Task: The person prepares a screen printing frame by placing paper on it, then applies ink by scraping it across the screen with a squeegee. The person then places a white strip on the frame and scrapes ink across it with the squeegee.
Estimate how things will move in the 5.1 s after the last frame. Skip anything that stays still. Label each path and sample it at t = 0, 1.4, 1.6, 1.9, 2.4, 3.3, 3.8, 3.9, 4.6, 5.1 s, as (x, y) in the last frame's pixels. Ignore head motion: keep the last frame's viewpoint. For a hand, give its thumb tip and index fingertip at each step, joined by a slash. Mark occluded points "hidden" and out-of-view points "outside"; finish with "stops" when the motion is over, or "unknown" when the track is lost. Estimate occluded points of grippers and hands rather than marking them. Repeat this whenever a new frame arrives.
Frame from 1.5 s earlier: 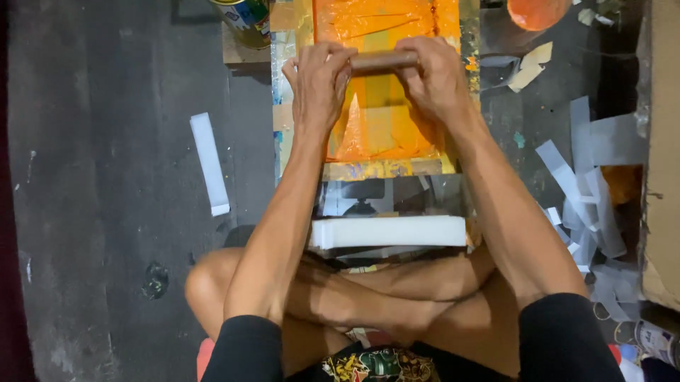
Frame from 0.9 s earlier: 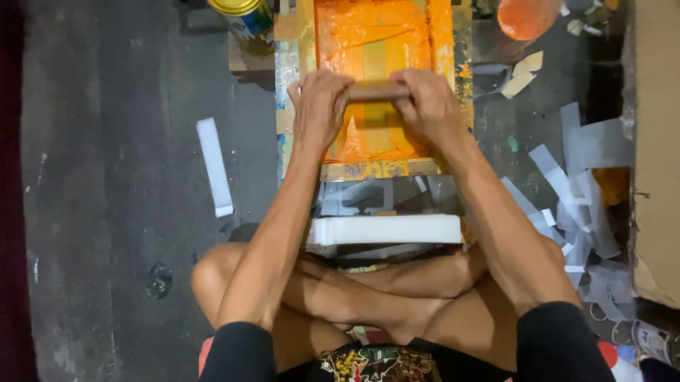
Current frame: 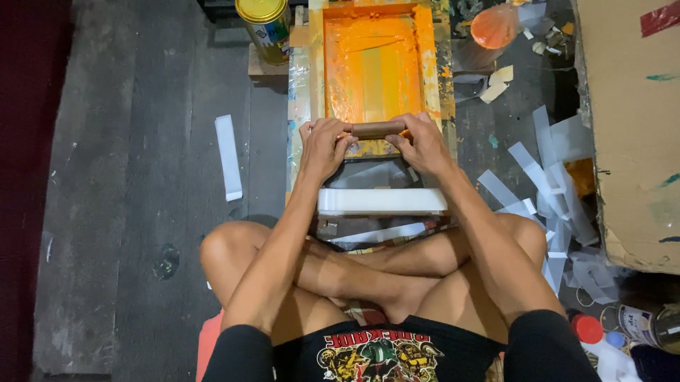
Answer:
wooden squeegee: (377, 128) (370, 104) (374, 118) (373, 123) (373, 126) (376, 127) (367, 70) (366, 75) (376, 132) (375, 131)
left hand: (355, 137)/(354, 133) (345, 107)/(350, 95) (348, 129)/(354, 123) (353, 134)/(353, 128) (353, 137)/(355, 130) (353, 132)/(356, 127) (341, 77)/(350, 63) (341, 79)/(350, 67) (354, 141)/(356, 137) (353, 141)/(354, 135)
right hand: (389, 136)/(390, 129) (378, 108)/(381, 96) (384, 127)/(391, 122) (384, 132)/(390, 130) (384, 134)/(387, 130) (397, 127)/(388, 122) (379, 63)/(374, 65) (375, 67)/(374, 69) (387, 138)/(388, 135) (385, 138)/(385, 131)

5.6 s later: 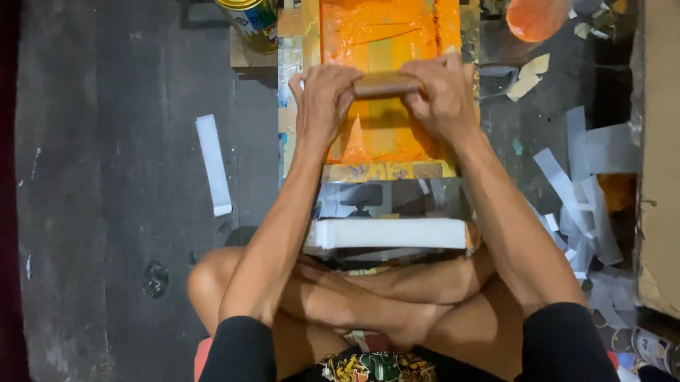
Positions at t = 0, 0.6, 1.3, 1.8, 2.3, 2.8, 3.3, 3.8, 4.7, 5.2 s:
wooden squeegee: (386, 87) (386, 94) (400, 173) (399, 155) (384, 60) (387, 123) (398, 166) (398, 165) (379, 86) (396, 167)
left hand: (353, 92)/(360, 74) (357, 95)/(362, 82) (366, 178)/(371, 176) (363, 157)/(373, 149) (350, 61)/(356, 45) (353, 125)/(361, 113) (369, 175)/(370, 172) (366, 171)/(369, 166) (346, 85)/(352, 72) (362, 172)/(365, 170)
right hand: (406, 89)/(399, 72) (398, 93)/(397, 81) (409, 184)/(416, 180) (410, 159)/(410, 154) (397, 60)/(399, 44) (410, 122)/(405, 107) (409, 176)/(416, 170) (406, 174)/(410, 168) (399, 79)/(391, 69) (415, 174)/(416, 168)

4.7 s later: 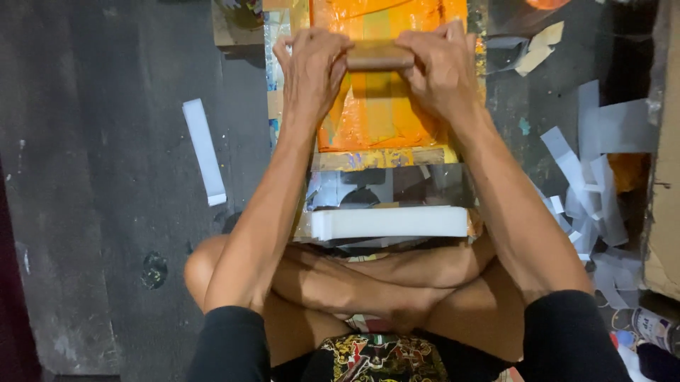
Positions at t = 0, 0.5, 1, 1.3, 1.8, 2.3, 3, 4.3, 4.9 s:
wooden squeegee: (378, 59) (396, 146) (396, 149) (396, 150) (383, 53) (382, 59) (396, 145) (378, 34) (393, 133)
left hand: (343, 59)/(349, 44) (361, 151)/(364, 149) (365, 158)/(367, 154) (363, 155)/(368, 149) (349, 54)/(353, 38) (349, 58)/(357, 41) (367, 154)/(371, 145) (342, 35)/(351, 17) (361, 135)/(369, 127)
right hand: (399, 52)/(391, 41) (415, 153)/(416, 147) (409, 159)/(414, 150) (407, 157)/(408, 148) (404, 50)/(397, 30) (404, 57)/(393, 41) (412, 154)/(416, 151) (411, 34)/(394, 12) (416, 135)/(410, 132)

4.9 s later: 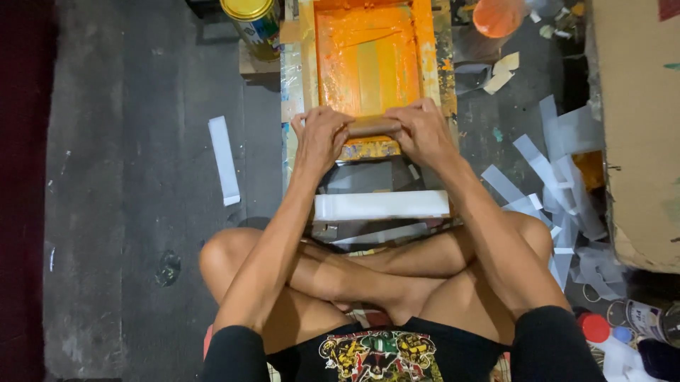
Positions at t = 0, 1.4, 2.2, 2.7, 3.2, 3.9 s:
wooden squeegee: (373, 126) (360, 62) (369, 123) (378, 149) (375, 125) (360, 60)
left hand: (348, 133)/(354, 124) (335, 66)/(340, 52) (345, 129)/(348, 123) (350, 157)/(355, 152) (347, 129)/(355, 118) (334, 61)/(339, 48)
right hand: (391, 125)/(386, 123) (376, 62)/(371, 45) (395, 124)/(381, 113) (392, 154)/(388, 146) (404, 125)/(388, 112) (378, 53)/(369, 41)

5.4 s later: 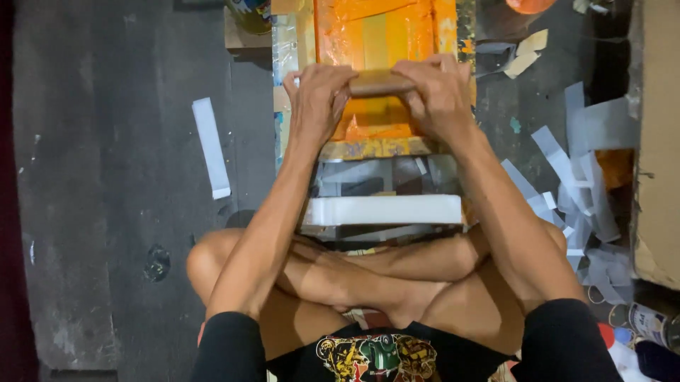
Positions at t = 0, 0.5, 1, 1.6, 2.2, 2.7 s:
wooden squeegee: (380, 86) (369, 44) (382, 125) (387, 156) (372, 81) (371, 68)
left hand: (348, 90)/(355, 74) (339, 43)/(343, 26) (349, 128)/(358, 119) (353, 161)/(361, 154) (341, 87)/(349, 73) (337, 70)/(344, 59)
right hand: (401, 87)/(393, 69) (396, 37)/(381, 20) (406, 126)/(397, 118) (401, 160)/(409, 163) (403, 85)/(388, 67) unknown

